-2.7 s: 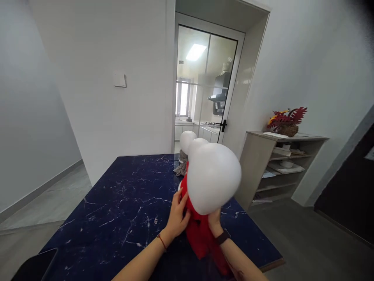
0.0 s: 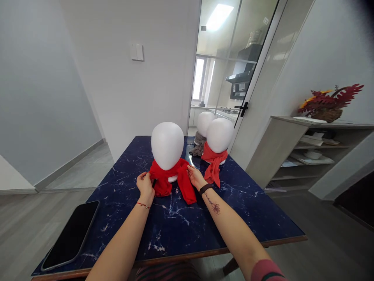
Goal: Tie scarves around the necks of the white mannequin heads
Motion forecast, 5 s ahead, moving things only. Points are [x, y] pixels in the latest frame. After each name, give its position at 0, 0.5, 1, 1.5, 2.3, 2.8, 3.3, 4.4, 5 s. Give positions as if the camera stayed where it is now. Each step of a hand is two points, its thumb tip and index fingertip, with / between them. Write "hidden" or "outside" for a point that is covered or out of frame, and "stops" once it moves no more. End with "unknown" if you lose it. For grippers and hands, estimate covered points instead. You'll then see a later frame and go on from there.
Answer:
left hand: [149, 173]/[146, 173] [163, 175]/[156, 170] [150, 175]/[150, 170] [148, 174]/[146, 171] [154, 177]/[151, 171] [168, 182]/[173, 179] [172, 185]/[173, 184] [165, 175]/[167, 171] [162, 177]/[164, 171]
right hand: [186, 166]/[189, 165] [177, 172]/[179, 166] [185, 168]/[187, 165] [187, 167]/[190, 165] [185, 168]/[187, 164] [188, 171]/[182, 169] [187, 172]/[184, 172] [194, 168]/[191, 166] [180, 174]/[177, 169]

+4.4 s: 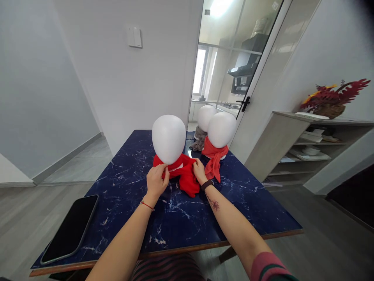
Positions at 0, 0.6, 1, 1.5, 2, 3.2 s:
bright red scarf: [178, 170] [173, 171] [171, 171] [170, 172] [169, 171] [170, 174]
left hand: [166, 169]/[167, 166] [162, 172]/[164, 165] [162, 174]/[167, 170] [151, 176]/[152, 161] [161, 173]/[164, 161] [163, 175]/[156, 169]
right hand: [194, 163]/[191, 161] [181, 169]/[177, 163] [177, 172]/[173, 171] [177, 168]/[177, 166] [173, 172]/[172, 165] [172, 169]/[177, 171]

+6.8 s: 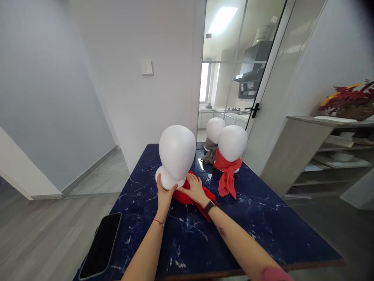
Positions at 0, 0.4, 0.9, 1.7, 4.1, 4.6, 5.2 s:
white mannequin head: [176, 154] [156, 140] [154, 140] stops
bright red scarf: [186, 194] [191, 192] [190, 193] [170, 158] stops
white mannequin head: [232, 144] [232, 144] [232, 144] [232, 144] [230, 142] [206, 151] [190, 159]
coral red scarf: [227, 172] [227, 172] [227, 172] [227, 172] [224, 171] [199, 184] [192, 193]
left hand: [175, 184]/[159, 173] [161, 162]/[147, 157] unknown
right hand: [180, 187]/[183, 175] [206, 200]/[199, 192] [202, 205]/[195, 193] [181, 195]/[176, 180] [230, 162]/[232, 166] [207, 182]/[207, 183] [195, 184]/[197, 189]

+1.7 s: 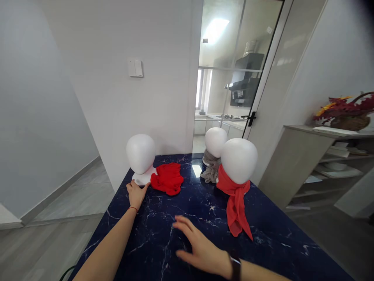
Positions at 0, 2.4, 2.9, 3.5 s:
white mannequin head: [239, 161] [238, 160] [214, 179] [192, 188]
coral red scarf: [236, 197] [232, 197] [205, 224] [196, 236]
left hand: [148, 182]/[135, 179] [230, 250]/[237, 253] [181, 223]/[179, 210] [180, 239]/[182, 237]
right hand: [181, 249]/[174, 222] [241, 186]/[243, 191] [218, 225]/[218, 226] [201, 226]/[203, 231]

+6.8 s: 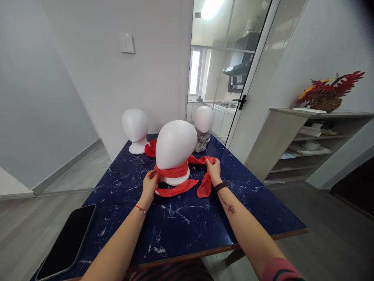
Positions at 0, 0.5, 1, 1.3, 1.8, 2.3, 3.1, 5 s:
coral red scarf: [177, 173] [173, 177] [176, 181] [176, 181] [179, 183] [188, 193] [184, 193] hidden
left hand: [161, 173]/[159, 171] [162, 174]/[161, 173] [145, 171]/[144, 169] [163, 176]/[166, 165] [170, 185]/[171, 185] [184, 194]/[184, 198] [170, 179]/[167, 171] unknown
right hand: [208, 159]/[210, 158] [178, 181]/[175, 173] [198, 166]/[194, 165] [195, 167]/[190, 167] [196, 170]/[193, 172] [196, 171]/[194, 173] [190, 171]/[191, 156] unknown

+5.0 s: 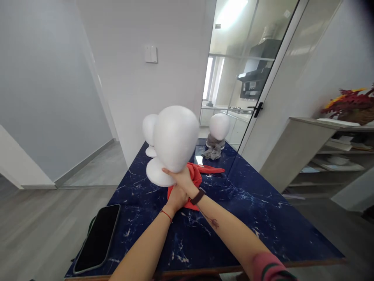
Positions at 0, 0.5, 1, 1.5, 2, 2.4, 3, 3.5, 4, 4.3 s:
coral red scarf: hidden [190, 173] [189, 180] [187, 177] [183, 179] [191, 172] [183, 174] [179, 172] [178, 169] [177, 168]

